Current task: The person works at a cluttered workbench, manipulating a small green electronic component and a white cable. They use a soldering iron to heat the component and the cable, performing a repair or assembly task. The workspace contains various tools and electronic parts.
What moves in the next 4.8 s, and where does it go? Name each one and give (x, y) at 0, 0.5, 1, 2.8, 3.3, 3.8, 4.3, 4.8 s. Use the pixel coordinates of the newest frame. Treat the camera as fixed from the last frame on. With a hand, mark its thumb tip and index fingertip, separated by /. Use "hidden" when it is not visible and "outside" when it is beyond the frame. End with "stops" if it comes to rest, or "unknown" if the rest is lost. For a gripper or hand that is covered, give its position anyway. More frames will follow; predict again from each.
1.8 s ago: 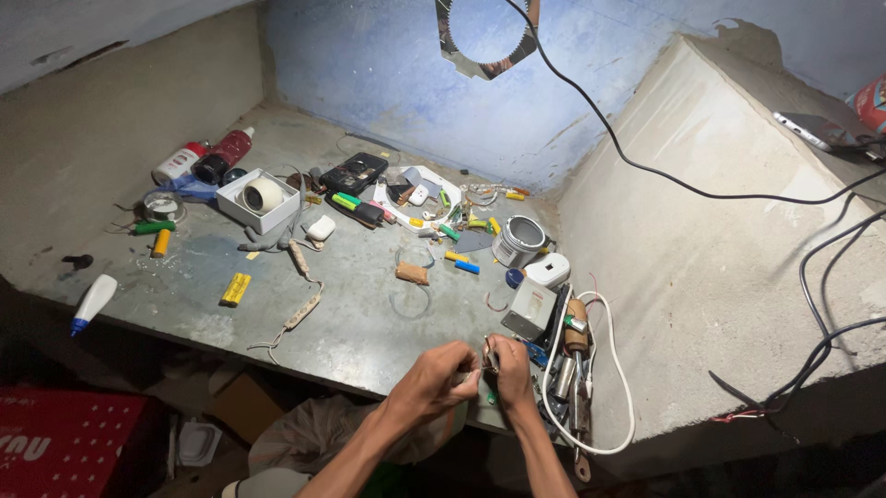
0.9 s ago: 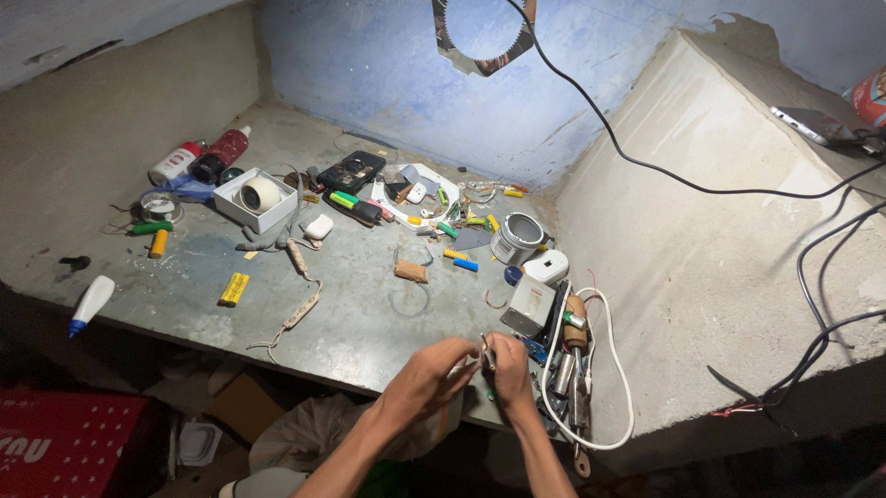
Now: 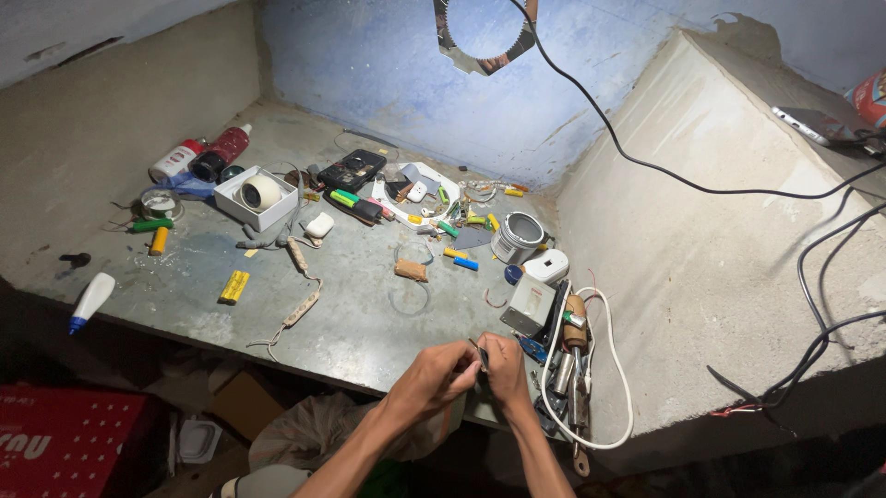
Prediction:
black phone battery: (482, 354) (481, 355) (483, 356) hidden (348, 208) stops
woven sack with green and orange stripes: (425, 430) (426, 429) (429, 425) (381, 388) (383, 379) (385, 376) (402, 389) (419, 388)
small green and white component with wires: (573, 320) (573, 320) (573, 320) (573, 320) (573, 320) (504, 323) (437, 326) hidden
left hand: (479, 368)/(474, 363) (476, 368)/(472, 364) (478, 364)/(474, 364) (357, 286)/(357, 291) (368, 286)/(364, 289) (371, 285)/(369, 290) (416, 303)/(417, 300) (426, 331)/(436, 311)
right hand: (488, 339)/(483, 360) (487, 339)/(482, 359) (488, 339)/(484, 361) (461, 258)/(445, 240) (481, 310)/(482, 294) (561, 323)/(574, 302) (448, 327)/(449, 313) (439, 332)/(434, 316)

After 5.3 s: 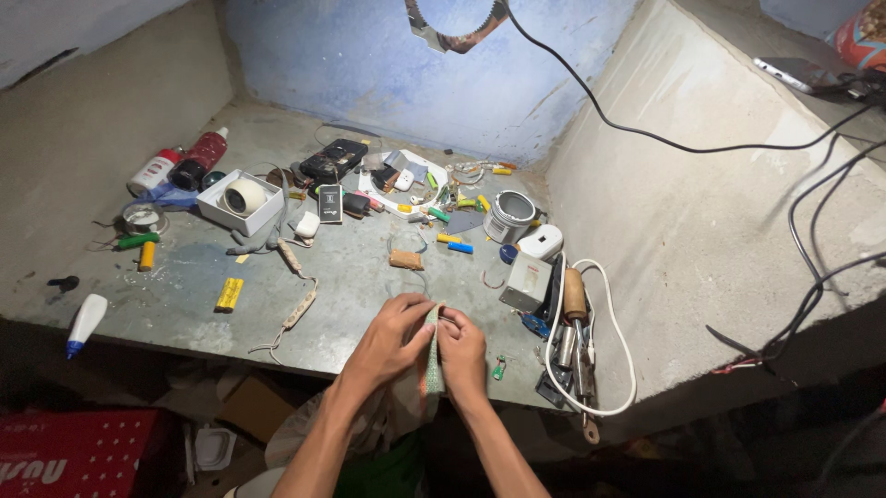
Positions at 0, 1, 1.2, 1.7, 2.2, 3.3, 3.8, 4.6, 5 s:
left hand: (429, 328)/(431, 303) (433, 328)/(415, 326) (433, 329)/(413, 328) (427, 328)/(418, 321) (427, 332)/(412, 333) (425, 336)/(404, 337) (422, 331)/(402, 340) (426, 337)/(410, 337) (422, 339)/(413, 333)
right hand: (436, 323)/(434, 310) (442, 318)/(436, 320) (443, 317)/(436, 319) (440, 316)/(433, 322) (439, 316)/(433, 322) (435, 320)/(428, 328) (435, 321)/(427, 330) (435, 320)/(432, 317) (426, 322)/(427, 316)

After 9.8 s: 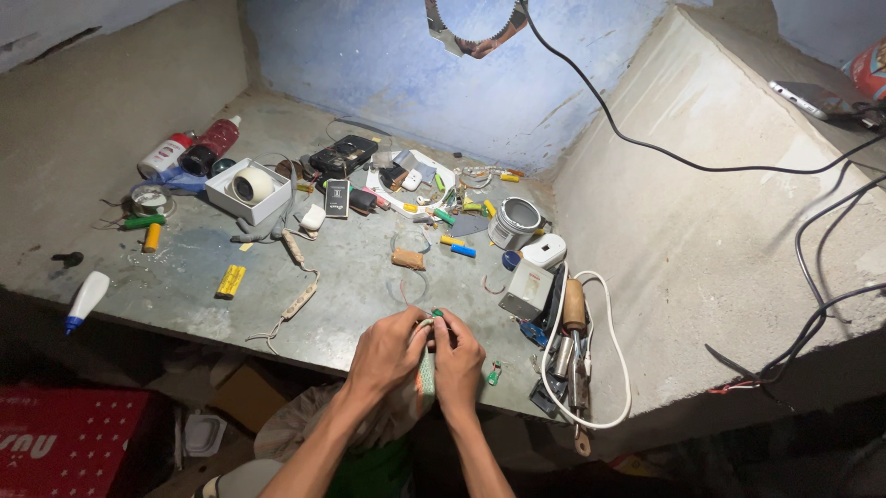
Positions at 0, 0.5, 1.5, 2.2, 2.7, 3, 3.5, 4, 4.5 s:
woven sack with green and orange stripes: (414, 390) (415, 390) (413, 394) (413, 394) (407, 388) (404, 388) (397, 391) stops
small green and white component with wires: (438, 315) (433, 316) (442, 317) (435, 314) (425, 316) (420, 315) stops
right hand: (437, 321)/(437, 310) (433, 322)/(437, 312) (449, 318)/(441, 316) (443, 322)/(435, 310) (432, 324)/(427, 311) (424, 330)/(422, 309) (426, 332)/(423, 318) (424, 327)/(422, 318) (419, 327)/(418, 317)

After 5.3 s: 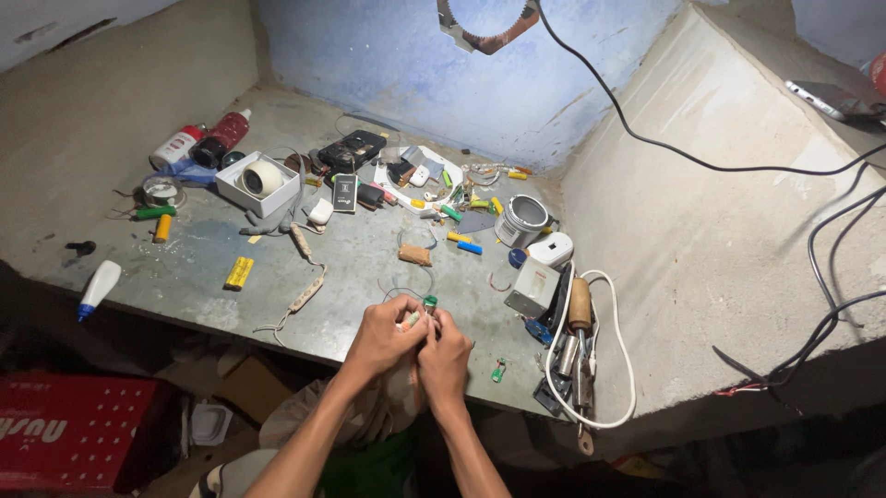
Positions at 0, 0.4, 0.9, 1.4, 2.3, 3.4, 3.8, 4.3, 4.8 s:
small green and white component with wires: (431, 304) (434, 304) (434, 304) (433, 305) (433, 305) (530, 372) (447, 327) (333, 267) (333, 267)
right hand: (429, 319)/(429, 310) (436, 319)/(433, 309) (434, 320)/(432, 309) (433, 321)/(432, 311) (442, 316)/(434, 317) (530, 381)/(525, 371) (391, 271)/(410, 229) (416, 306)/(421, 286) (553, 329)/(588, 315)

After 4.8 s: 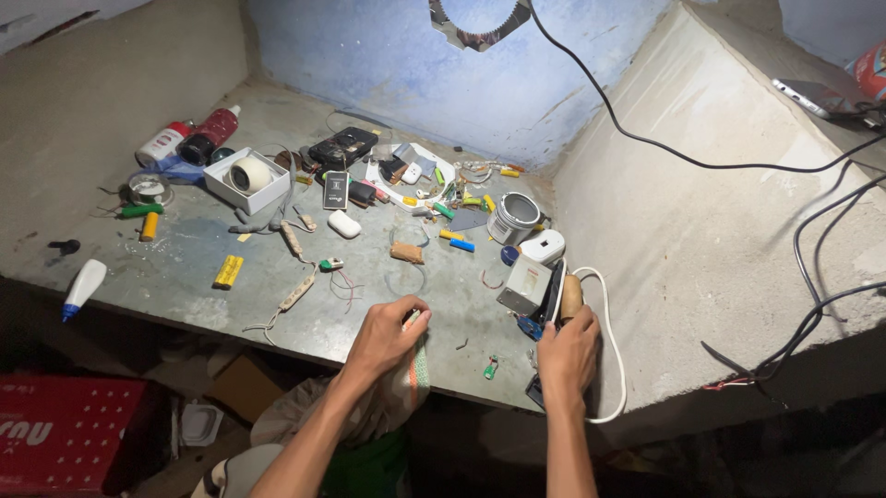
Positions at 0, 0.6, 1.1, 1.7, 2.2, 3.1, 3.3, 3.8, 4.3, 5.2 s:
woven sack with green and orange stripes: (403, 382) (402, 382) (402, 380) (399, 374) (391, 369) (392, 372) (391, 381) (395, 372) (391, 364) (392, 362)
wooden-handled soldering iron with white cable: (570, 315) (571, 317) (581, 291) (493, 312) (431, 330) (441, 335) (427, 332) (433, 336) stops
left hand: (426, 316)/(424, 310) (427, 317)/(424, 311) (424, 316)/(422, 310) (412, 290)/(392, 292) (394, 280)/(381, 282) (394, 299)/(401, 267) (399, 305)/(412, 275) (401, 310)/(413, 298) (390, 287)/(385, 271) (392, 287)/(395, 276)
right hand: (548, 324)/(583, 311) (539, 324)/(587, 306) (566, 293)/(581, 293) (499, 294)/(491, 287) (423, 330)/(430, 294) (445, 325)/(440, 302) (405, 334)/(424, 278) (421, 288)/(422, 266) (407, 298)/(419, 271) (404, 299)/(403, 289)

